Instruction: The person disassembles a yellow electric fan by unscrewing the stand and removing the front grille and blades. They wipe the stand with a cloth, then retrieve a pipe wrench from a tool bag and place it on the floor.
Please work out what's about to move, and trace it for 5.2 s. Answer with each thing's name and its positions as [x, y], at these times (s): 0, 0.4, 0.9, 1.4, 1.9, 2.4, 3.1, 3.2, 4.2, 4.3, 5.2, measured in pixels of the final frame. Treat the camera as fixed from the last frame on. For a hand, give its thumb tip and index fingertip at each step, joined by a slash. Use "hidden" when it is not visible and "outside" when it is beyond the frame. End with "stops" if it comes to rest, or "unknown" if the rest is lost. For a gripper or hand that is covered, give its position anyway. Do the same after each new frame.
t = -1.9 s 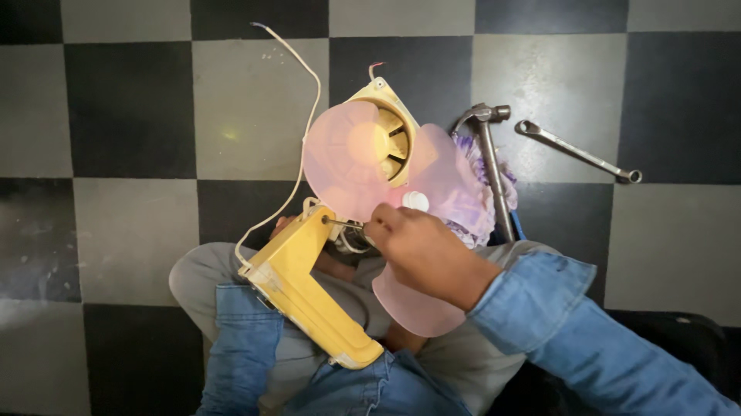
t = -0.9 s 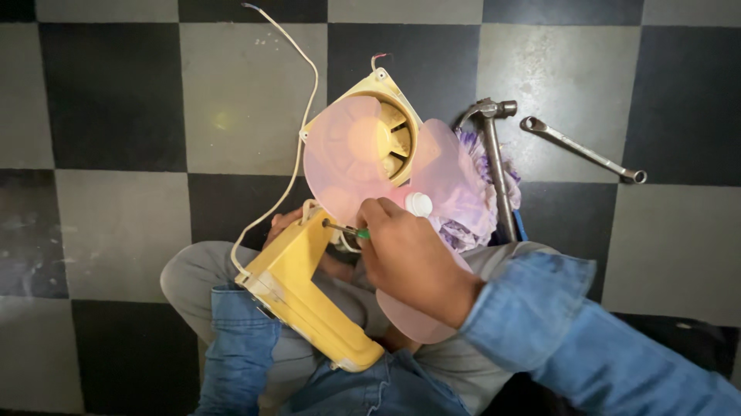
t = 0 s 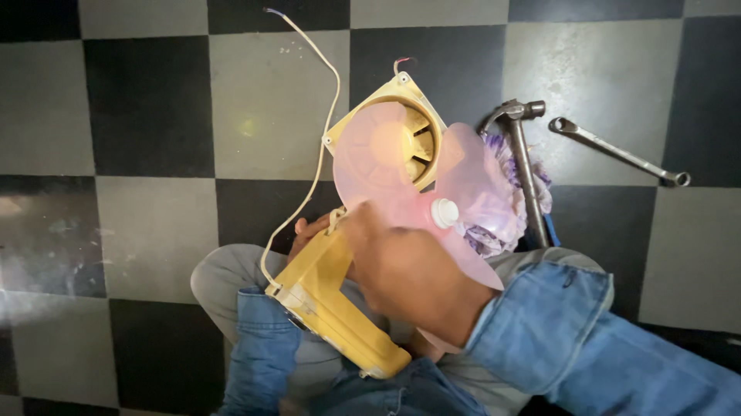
green-handled screwdriver: [387, 242] [386, 244] [377, 246] [394, 241] [390, 252] [411, 264] [410, 260] [407, 261] [417, 256] [415, 258] [390, 244]
left hand: [329, 232]/[343, 213] [293, 224]/[330, 214] [305, 222]/[338, 214] [315, 225]/[341, 215] [323, 226]/[343, 214] [332, 233]/[348, 220] [332, 235]/[346, 223] [332, 235]/[346, 223] [325, 234]/[344, 218] [323, 235]/[342, 219] [302, 233]/[325, 214]
right hand: [357, 264]/[360, 241] [411, 269]/[402, 261] [400, 280]/[392, 233] [404, 254]/[426, 233] [418, 273]/[411, 247] [412, 282]/[442, 239] [422, 292]/[434, 269] [430, 286]/[435, 271] [425, 263]/[453, 255] [416, 272]/[441, 256] [393, 259]/[425, 243]

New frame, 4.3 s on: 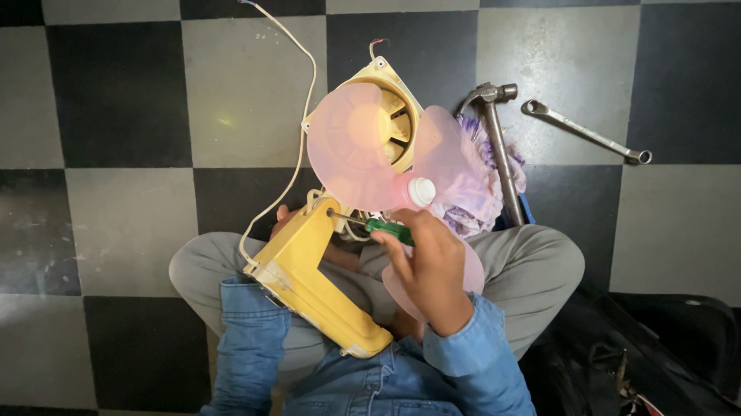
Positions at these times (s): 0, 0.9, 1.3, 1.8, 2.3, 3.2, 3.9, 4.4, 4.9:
yellow electric fan with pink blades: [316, 225] [307, 225] [309, 220] [347, 212] [403, 213] [398, 184] [406, 183] [416, 180] [416, 177]
green-handled screwdriver: [374, 225] [351, 215] [379, 212] [450, 250] [538, 297] [563, 264] stops
left hand: [294, 220]/[312, 204] [273, 219]/[296, 200] [264, 205]/[292, 185] [300, 223]/[317, 192] [377, 220]/[357, 168] [376, 202]/[364, 181] [382, 189]/[373, 179] [355, 240]/[361, 234] [342, 258]/[349, 241]
right hand: [376, 239]/[398, 221] [356, 230]/[384, 211] [395, 224]/[406, 200] [339, 354]/[386, 274] [413, 278]/[469, 221] [431, 225]/[489, 146] [421, 222]/[486, 155] [421, 218]/[493, 146] [417, 208]/[497, 135]

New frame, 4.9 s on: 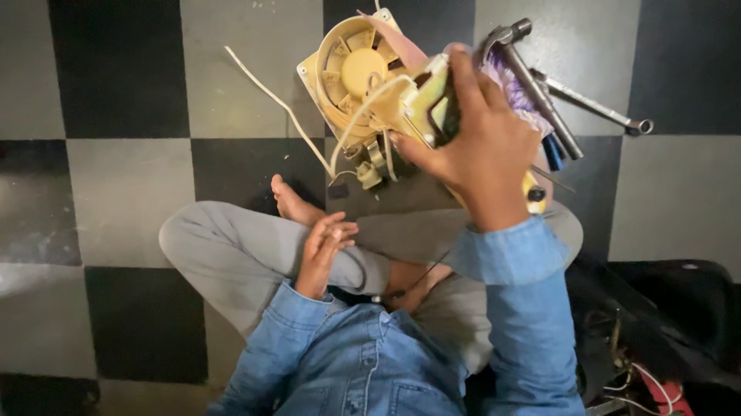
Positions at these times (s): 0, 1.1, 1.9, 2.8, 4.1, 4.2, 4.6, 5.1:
yellow electric fan with pink blades: [388, 104] [320, 141] [316, 93] [313, 82] [328, 86] [327, 86] [324, 88] [325, 77]
green-handled screwdriver: [538, 172] [393, 269] hidden [347, 242] [347, 240] [353, 239] [332, 212] [311, 183]
left hand: [335, 230]/[342, 216] [252, 206]/[288, 187] [209, 142]/[209, 121] [257, 179]/[225, 125] [257, 169]/[229, 136] [258, 169]/[229, 137] [262, 172]/[229, 140] [261, 158]/[223, 126]
right hand: [394, 142]/[459, 45] [381, 275]/[363, 247] [358, 304]/[356, 296] [364, 256]/[362, 232] [363, 256]/[367, 237] [366, 256]/[371, 239] [354, 239]/[348, 215] [534, 133]/[586, 82]

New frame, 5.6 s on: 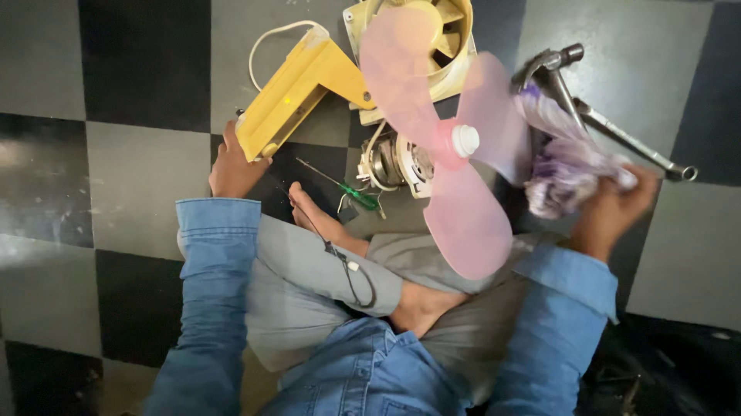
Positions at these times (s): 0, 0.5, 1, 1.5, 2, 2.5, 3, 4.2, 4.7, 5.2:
yellow electric fan with pink blades: [352, 84] [359, 88] [350, 87] [362, 89] [368, 94] [372, 95] [372, 93] [362, 82] [367, 92] [369, 92]
purple and white cloth: [570, 162] [575, 331] [284, 135] [271, 145] [226, 138] [279, 132] [241, 151] [313, 138] [334, 114] [277, 131]
left hand: [269, 161]/[229, 119] [269, 167]/[236, 133] [265, 184]/[229, 159] [265, 181]/[234, 155] [271, 191]/[242, 155] [268, 178]/[238, 151] [279, 182]/[248, 150] [251, 182]/[230, 135] [264, 186]/[238, 143] [260, 184]/[231, 141]
right hand: [604, 173]/[620, 168] [392, 203]/[420, 176] [276, 130]/[260, 105] [277, 89]/[261, 63] [253, 109]/[235, 94] [298, 154]/[306, 131] [263, 180]/[249, 153] [264, 152]/[268, 138] [304, 122]/[299, 113] [304, 145]/[311, 121]

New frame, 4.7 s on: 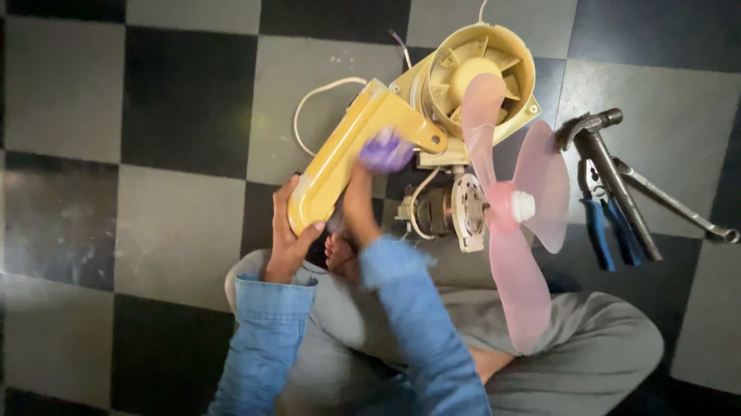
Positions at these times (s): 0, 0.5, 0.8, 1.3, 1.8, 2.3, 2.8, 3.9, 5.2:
yellow electric fan with pink blades: [421, 132] [426, 132] [420, 132] [425, 131] [417, 120] [408, 122] [431, 146] [406, 138] [430, 195]
purple and white cloth: [384, 153] [355, 169] [357, 92] [328, 132] [325, 166] [337, 181] [378, 131] [332, 153] [362, 290]
left hand: [323, 222]/[298, 182] [321, 220]/[295, 180] [322, 226]/[295, 185] [327, 227]/[300, 187] [327, 227]/[307, 197] [321, 233]/[264, 198] [313, 230]/[260, 193] [336, 280]/[284, 208] [357, 329]/[306, 279]
right hand: [354, 161]/[346, 153] [368, 182]/[377, 160] [341, 135]/[368, 100] [336, 141]/[332, 128] [310, 155]/[318, 151] [296, 173]/[305, 174] [310, 129]/[324, 133] [338, 191]/[353, 162] [347, 336]/[354, 301]

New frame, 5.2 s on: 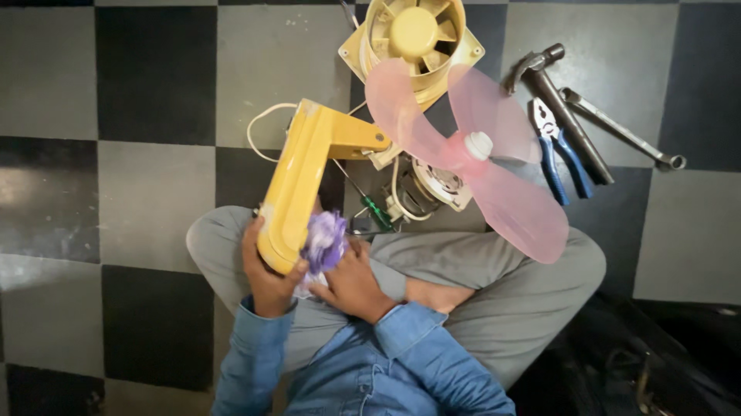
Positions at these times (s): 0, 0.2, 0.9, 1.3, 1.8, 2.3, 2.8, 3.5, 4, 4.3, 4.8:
yellow electric fan with pink blades: [365, 135] [370, 150] [378, 158] [375, 147] [369, 151] [374, 152] [392, 143] stops
purple and white cloth: [323, 243] [316, 265] [316, 157] [315, 252] [283, 159] [329, 166] [405, 300] [385, 290] [443, 377] stops
left hand: [307, 261]/[261, 219] [294, 258]/[256, 215] [291, 261]/[260, 217] [301, 271]/[256, 213] [255, 257]/[258, 215] [299, 270]/[263, 219] [340, 254]/[285, 232] [366, 305]/[390, 278] outside outside outside
right hand: [309, 285]/[316, 253] [330, 298]/[328, 273] [318, 190]/[317, 161] [302, 280]/[299, 253] [306, 166]/[301, 145] [266, 192]/[280, 184] [423, 297]/[422, 288] outside outside outside outside

